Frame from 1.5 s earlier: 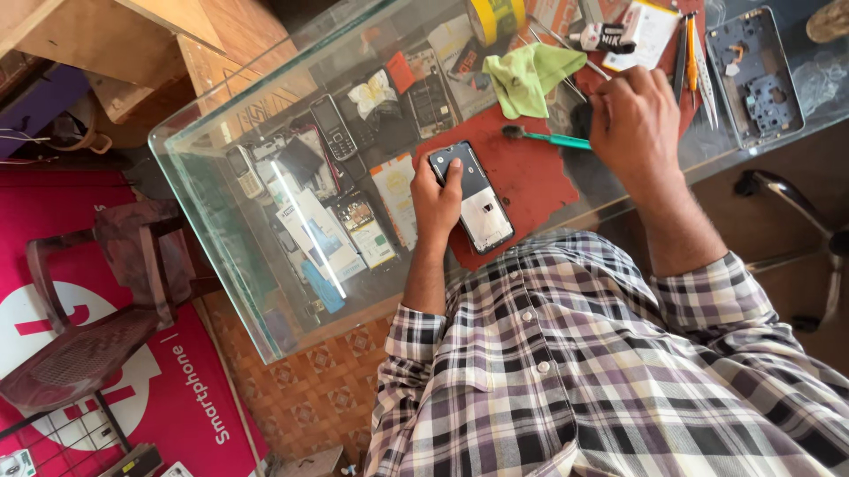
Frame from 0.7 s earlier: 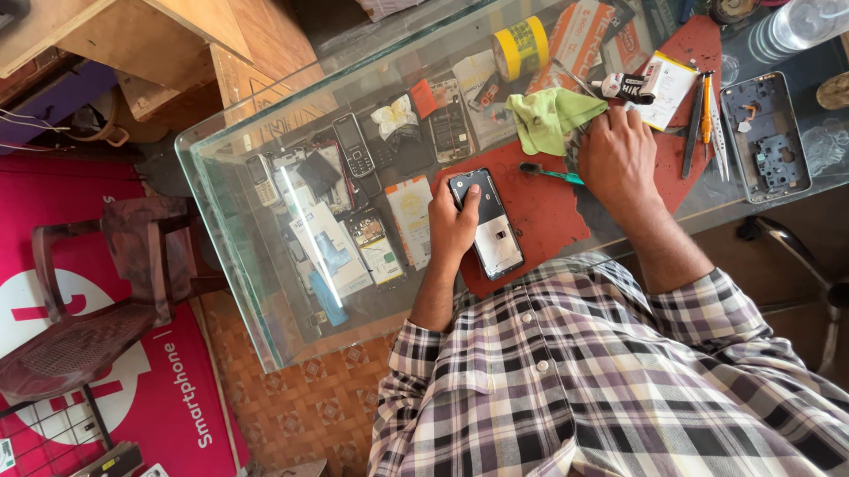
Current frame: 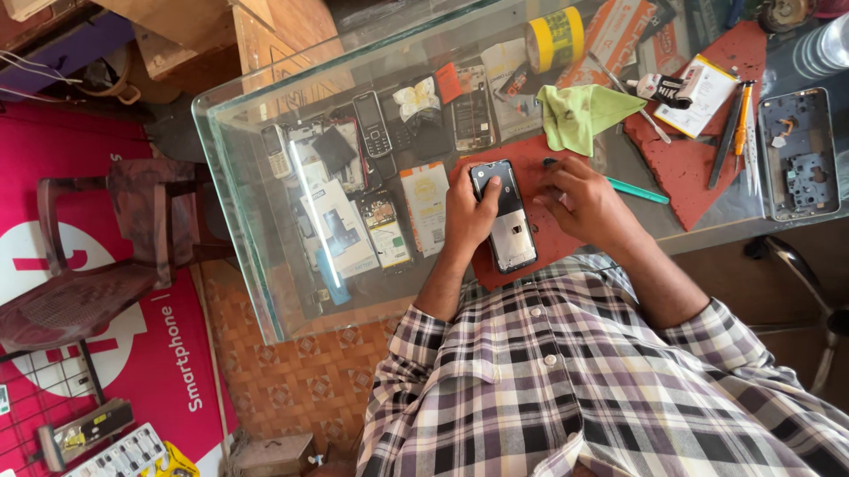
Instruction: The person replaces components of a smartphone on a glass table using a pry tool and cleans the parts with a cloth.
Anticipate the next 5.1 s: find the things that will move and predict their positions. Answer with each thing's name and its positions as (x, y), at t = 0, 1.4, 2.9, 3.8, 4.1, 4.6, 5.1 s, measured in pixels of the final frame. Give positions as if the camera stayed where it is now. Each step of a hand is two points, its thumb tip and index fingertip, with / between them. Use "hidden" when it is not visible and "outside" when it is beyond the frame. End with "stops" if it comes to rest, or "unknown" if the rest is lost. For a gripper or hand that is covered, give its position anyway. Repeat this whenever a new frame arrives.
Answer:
metal tweezers: (552, 196) (529, 191) (531, 189) (538, 188) (539, 185) (539, 201) (550, 227)
right hand: (544, 193)/(547, 179) (519, 189)/(516, 171) (516, 190)/(512, 172) (519, 187)/(515, 172) (521, 183)/(517, 168) (528, 204)/(528, 195) (537, 227)/(539, 220)

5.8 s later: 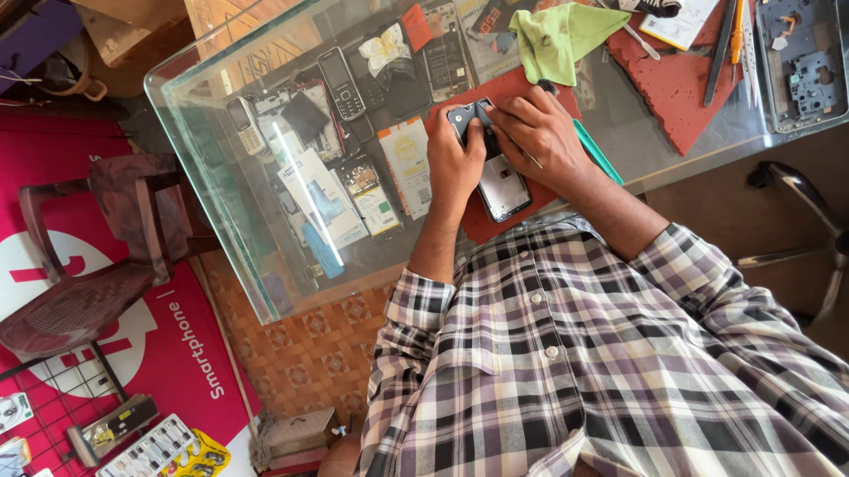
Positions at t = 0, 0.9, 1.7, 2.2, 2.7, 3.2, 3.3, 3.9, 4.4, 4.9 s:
opened smartphone frame: (491, 162) (467, 135) (463, 144) (482, 154) (482, 153) (480, 151) (480, 147) (482, 150) (480, 146) (461, 170)
metal tweezers: (520, 146) (542, 172) (567, 171) (521, 141) (518, 140) (539, 199) (539, 218) (517, 136) (549, 207) (544, 183)
left hand: (476, 119)/(466, 108) (449, 126)/(427, 116) (459, 173)/(421, 164) (489, 172)/(461, 148) (490, 172)/(462, 149) (488, 169)/(461, 143) (487, 167)/(462, 143) (489, 168)/(462, 144) (486, 165)/(464, 144) (488, 167)/(478, 162)
right hand: (498, 131)/(490, 109) (522, 163)/(521, 153) (545, 162)/(538, 150) (498, 126)/(494, 108) (495, 122)/(493, 106) (518, 192)/(526, 188) (527, 216)/(526, 204) (495, 120)/(490, 100) (527, 202)/(532, 195) (523, 168)/(516, 151)

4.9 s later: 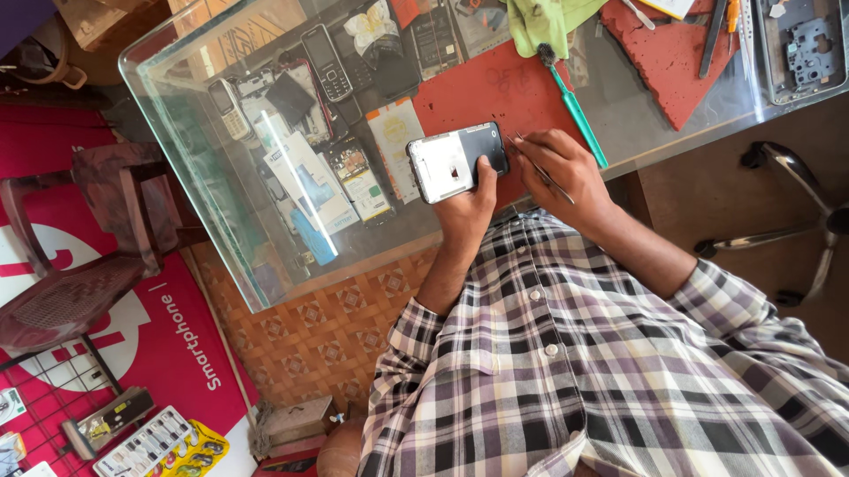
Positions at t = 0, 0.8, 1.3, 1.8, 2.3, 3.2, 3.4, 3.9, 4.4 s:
opened smartphone frame: (458, 162) (459, 161) (461, 138) (462, 151) (462, 148) (481, 147) stops
metal tweezers: (545, 176) (535, 168) (620, 62) stops
teal toothbrush: (576, 110) (576, 110) (576, 110) (546, 155) (543, 166) (528, 135) (531, 136) (488, 105) (490, 96)
left hand: (486, 158)/(476, 154) (487, 161)/(477, 153) (484, 151)/(452, 132) (490, 148)/(490, 155) (489, 144)/(488, 153) (500, 152)/(456, 120) (500, 151)/(458, 119) stops
right hand: (523, 160)/(516, 142) (513, 154)/(508, 136) (615, 106)/(617, 63) (576, 179)/(559, 127) (558, 210)/(539, 153) (547, 182)/(517, 124) (553, 180)/(520, 123) (515, 149)/(492, 96) (513, 144)/(490, 96)

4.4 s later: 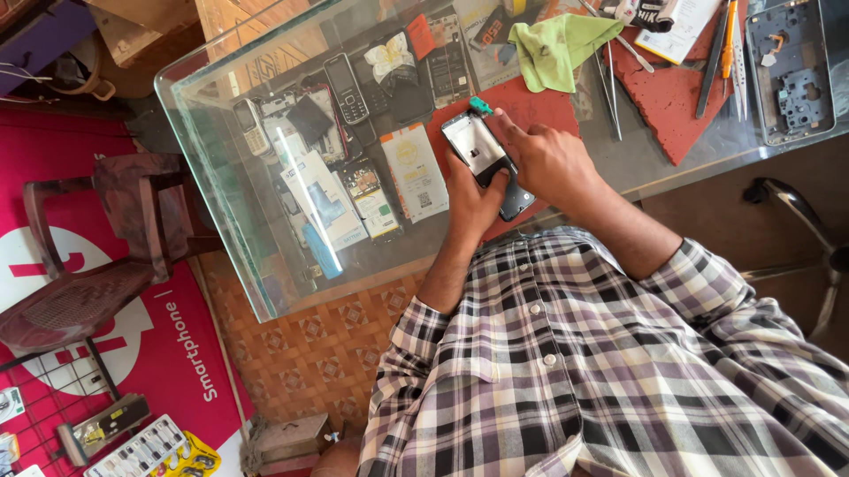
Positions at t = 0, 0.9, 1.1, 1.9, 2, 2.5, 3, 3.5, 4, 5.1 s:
opened smartphone frame: (487, 164) (488, 163) (486, 161) (488, 160) (485, 159) (484, 158) (503, 154) (495, 189) (497, 191) (493, 185)
teal toothbrush: (491, 115) (519, 136) (573, 227) (560, 203) (559, 200) (566, 232) (597, 167) (503, 142) (507, 143) (684, 111)
left hand: (500, 170)/(466, 142) (502, 168)/(467, 140) (501, 166)/(470, 143) (502, 165)/(469, 139) (501, 165)/(469, 140) (500, 164)/(467, 137) (480, 188)/(446, 142) (482, 149)/(474, 146) stops
right hand: (512, 161)/(491, 116) (535, 171)/(512, 128) (612, 259)/(567, 203) (607, 227)/(562, 196) (610, 225)/(562, 197) (618, 250)/(568, 211) (629, 202)/(597, 152) (534, 179)/(508, 138) (531, 181)/(509, 140) (584, 84)/(600, 72)

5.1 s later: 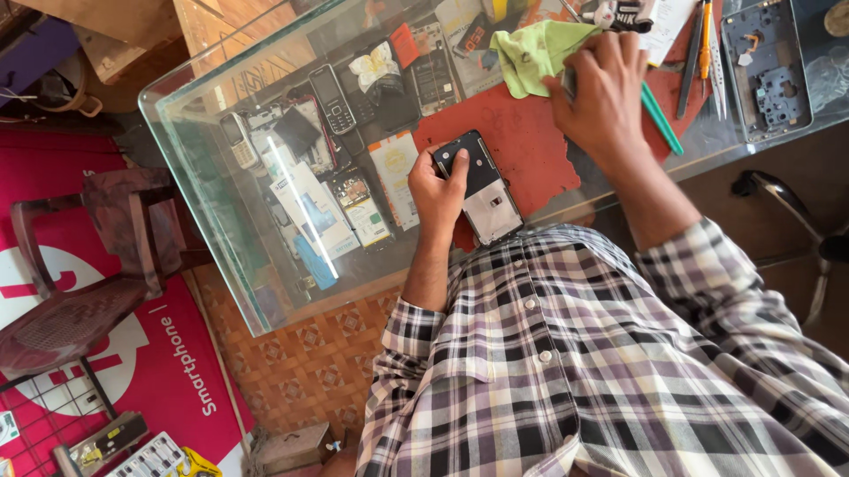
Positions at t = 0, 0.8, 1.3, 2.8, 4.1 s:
opened smartphone frame: (476, 187) (489, 198) (491, 198) (489, 197) (485, 191)
light green cloth: (536, 56) (525, 140) (532, 138) (532, 136) (511, 143)
right hand: (560, 86)/(574, 73) (490, 167)/(469, 145) (490, 166)/(475, 148) (490, 157)/(473, 141) (492, 145)/(486, 134)

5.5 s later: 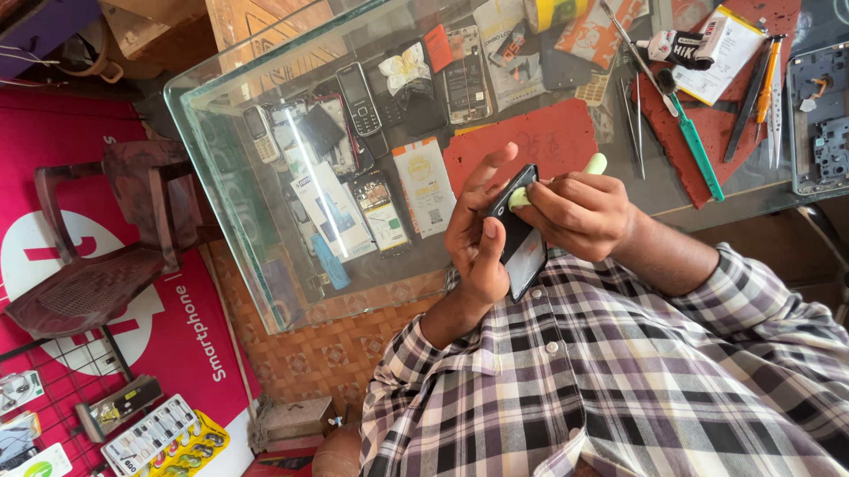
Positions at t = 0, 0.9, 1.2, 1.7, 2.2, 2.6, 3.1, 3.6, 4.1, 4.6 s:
opened smartphone frame: (515, 235) (513, 199) (511, 178) (512, 187) stops
light green cloth: (550, 186) (578, 132) (577, 63) (578, 92) stops
orange and white packet: (424, 186) (424, 186) (424, 186) (424, 186) (424, 186) (421, 194) (431, 339) (449, 306) (453, 269) (368, 223)
left hand: (493, 222)/(510, 191) (472, 148)/(493, 136) (508, 147)/(477, 119) (447, 300)/(438, 291) (450, 196)/(424, 191) (443, 195)/(417, 194) (429, 345)/(424, 334) (452, 309)/(431, 257) (494, 288)/(414, 205) (375, 200)/(329, 178)
right hand: (536, 213)/(522, 201) (600, 108)/(599, 98) (586, 114)/(590, 77) (570, 161)/(565, 137) (571, 154)/(564, 138) (571, 152)/(564, 138) (573, 150)/(568, 134) (502, 257)/(486, 227) (533, 175)/(505, 178) (628, 137)/(606, 121)

